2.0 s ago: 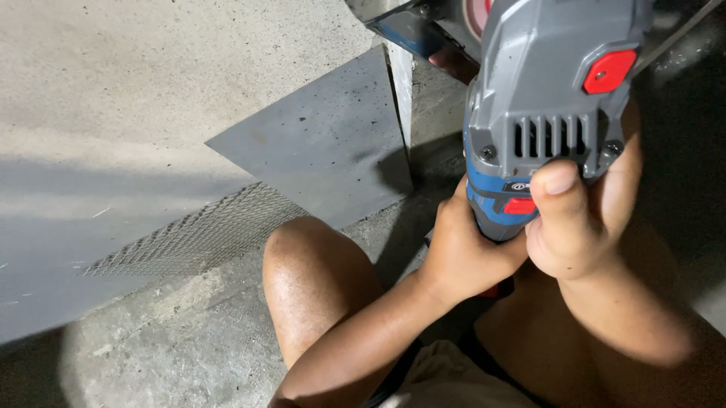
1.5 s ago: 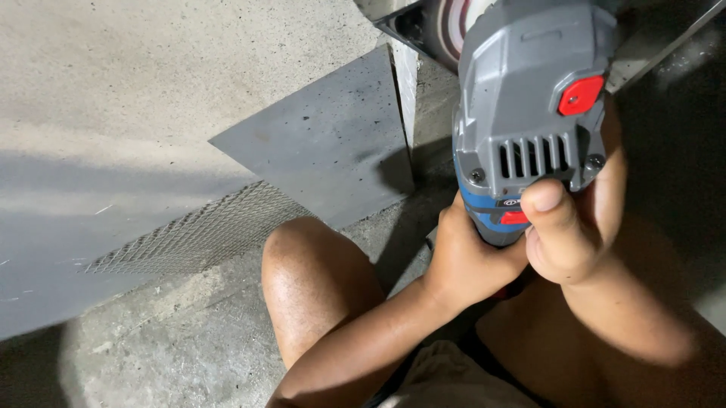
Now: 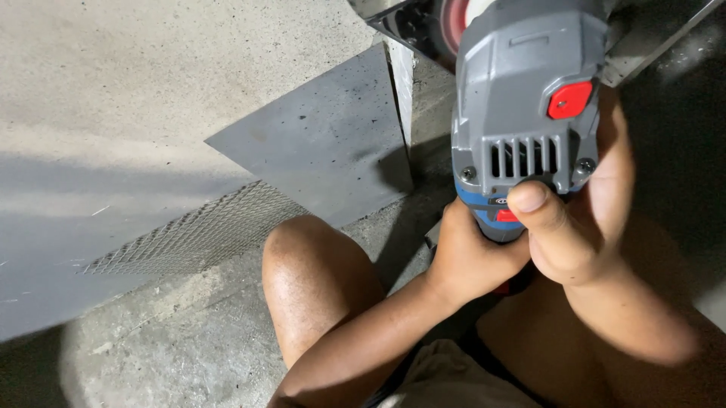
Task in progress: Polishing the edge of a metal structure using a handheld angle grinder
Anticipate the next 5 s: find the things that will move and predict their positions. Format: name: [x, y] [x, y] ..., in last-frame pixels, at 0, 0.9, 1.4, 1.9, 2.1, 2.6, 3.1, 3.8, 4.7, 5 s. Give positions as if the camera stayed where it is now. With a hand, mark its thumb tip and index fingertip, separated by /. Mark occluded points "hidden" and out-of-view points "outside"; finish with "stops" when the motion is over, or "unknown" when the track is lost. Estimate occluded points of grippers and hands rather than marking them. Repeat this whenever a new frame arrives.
gray and blue angle grinder: [522, 130] [512, 135] [522, 131] [518, 132] [508, 138] [539, 122] [534, 125] [546, 121] [532, 127] [541, 119]
left hand: [540, 224]/[519, 210] [533, 225]/[513, 217] [535, 223]/[515, 216] [537, 223]/[517, 213] [534, 224]/[512, 224] [544, 224]/[520, 189] [541, 224]/[519, 202] [551, 223]/[527, 189] [546, 220]/[525, 201] [548, 222]/[523, 190]
right hand: [528, 192]/[552, 80] [516, 195]/[540, 84] [528, 191]/[549, 78] [525, 192]/[550, 80] [517, 198]/[537, 93] [542, 181]/[564, 74] [536, 185]/[563, 70] [550, 179]/[570, 73] [535, 183]/[560, 71] [546, 178]/[574, 66]

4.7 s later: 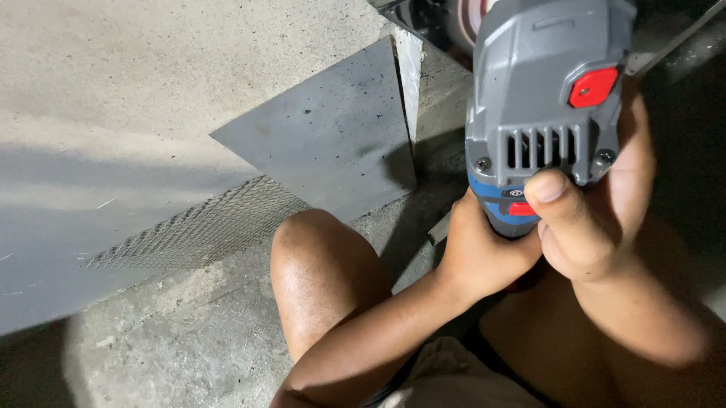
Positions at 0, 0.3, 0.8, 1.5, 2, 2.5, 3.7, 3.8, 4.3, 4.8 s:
gray and blue angle grinder: [541, 122] [551, 115] [565, 106] [535, 122] [537, 120] [546, 116] [550, 115] [553, 113] [523, 128] [567, 103]
left hand: [553, 217]/[531, 198] [555, 219]/[530, 187] [556, 220]/[532, 184] [544, 220]/[522, 194] [545, 220]/[523, 197] [550, 221]/[524, 190] [553, 220]/[528, 188] [554, 220]/[530, 189] [542, 221]/[525, 215] [555, 220]/[532, 172]
right hand: [545, 179]/[572, 65] [556, 174]/[587, 60] [570, 168]/[594, 56] [538, 180]/[558, 70] [539, 180]/[563, 68] [550, 176]/[572, 71] [556, 174]/[577, 72] [557, 173]/[578, 68] [531, 189]/[545, 86] [568, 164]/[589, 57]

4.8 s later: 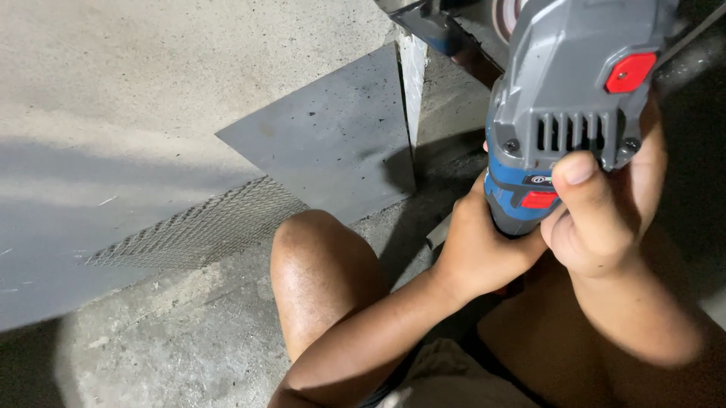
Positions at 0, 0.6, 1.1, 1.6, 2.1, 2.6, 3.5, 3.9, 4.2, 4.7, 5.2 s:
gray and blue angle grinder: [568, 108] [530, 127] [569, 110] [542, 122] [541, 121] [567, 109] [562, 112] [588, 100] [560, 112] [600, 102] [583, 100]
left hand: [555, 221]/[533, 175] [538, 221]/[515, 189] [556, 222]/[535, 183] [547, 223]/[523, 191] [542, 221]/[519, 188] [551, 221]/[534, 184] [550, 221]/[526, 182] [558, 224]/[531, 167] [550, 221]/[530, 179] [563, 234]/[529, 167] [561, 232]/[532, 162]
right hand: [570, 164]/[590, 64] [535, 183]/[552, 83] [572, 166]/[600, 63] [547, 176]/[569, 76] [545, 178]/[567, 72] [573, 163]/[598, 61] [567, 168]/[593, 63] [586, 151]/[619, 56] [569, 170]/[591, 66] [600, 157]/[629, 52] [586, 155]/[610, 49]

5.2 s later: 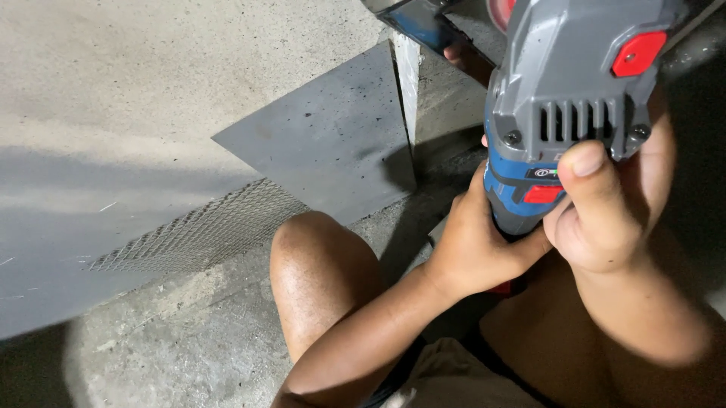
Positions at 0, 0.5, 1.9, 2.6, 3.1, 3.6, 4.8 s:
gray and blue angle grinder: [575, 96] [596, 89] [596, 88] [644, 88] [634, 100] [607, 93] [593, 87]
left hand: [557, 230]/[527, 160] [560, 231]/[525, 146] [553, 236]/[523, 159] [561, 241]/[517, 188] [551, 250]/[507, 171] [542, 242]/[500, 155] [542, 231]/[500, 156]
right hand: [578, 154]/[601, 45] [594, 140]/[615, 40] [595, 141]/[607, 55] [663, 132]/[674, 29] [515, 160]/outside [497, 144]/outside [493, 135]/outside

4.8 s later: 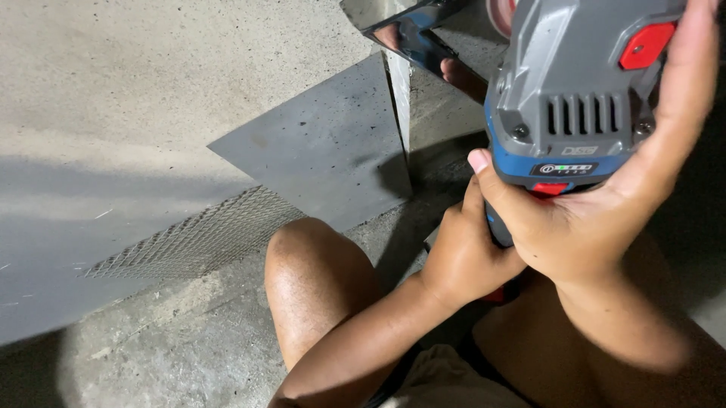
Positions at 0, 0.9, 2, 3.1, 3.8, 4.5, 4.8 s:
gray and blue angle grinder: [579, 96] [586, 92] [554, 111] [580, 102] [551, 112] [541, 116] [564, 108]
left hand: [533, 237]/[492, 163] [535, 237]/[496, 163] [533, 240]/[501, 172] [532, 241]/[493, 165] [526, 244]/[498, 175] [528, 241]/[522, 193] [531, 243]/[499, 165]
right hand: [481, 142]/[702, 24] [481, 143]/[694, 29] [463, 164]/[667, 28] [477, 152]/[696, 32] [460, 167]/[659, 32] [456, 167]/[651, 35] [469, 159]/[677, 33]

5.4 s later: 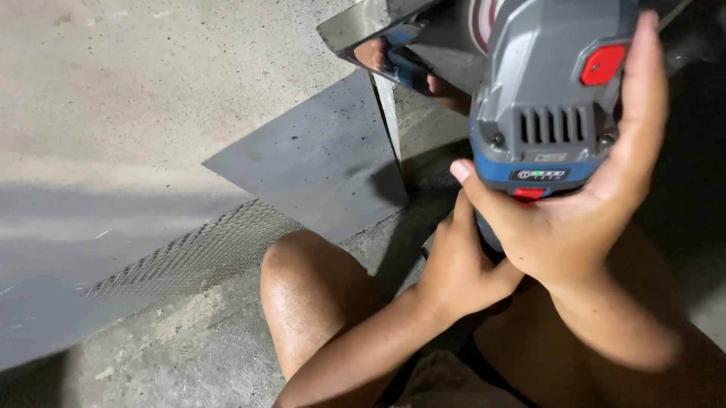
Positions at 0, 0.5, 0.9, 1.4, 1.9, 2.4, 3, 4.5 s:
gray and blue angle grinder: [550, 107] [578, 102] [559, 87] [503, 112] [512, 111] [480, 129] [533, 108] [530, 113]
left hand: [524, 247]/[490, 183] [533, 248]/[496, 169] [522, 238]/[492, 157] [506, 245]/[497, 182] [515, 248]/[491, 175] [505, 249]/[499, 200] [520, 248]/[472, 170] [515, 248]/[468, 172]
right hand: [461, 159]/[647, 41] [483, 152]/[704, 29] [464, 139]/[680, 13] [428, 164]/[605, 27] [432, 163]/[613, 30] [414, 185]/[560, 52] [444, 159]/[632, 35] [444, 164]/[623, 42]

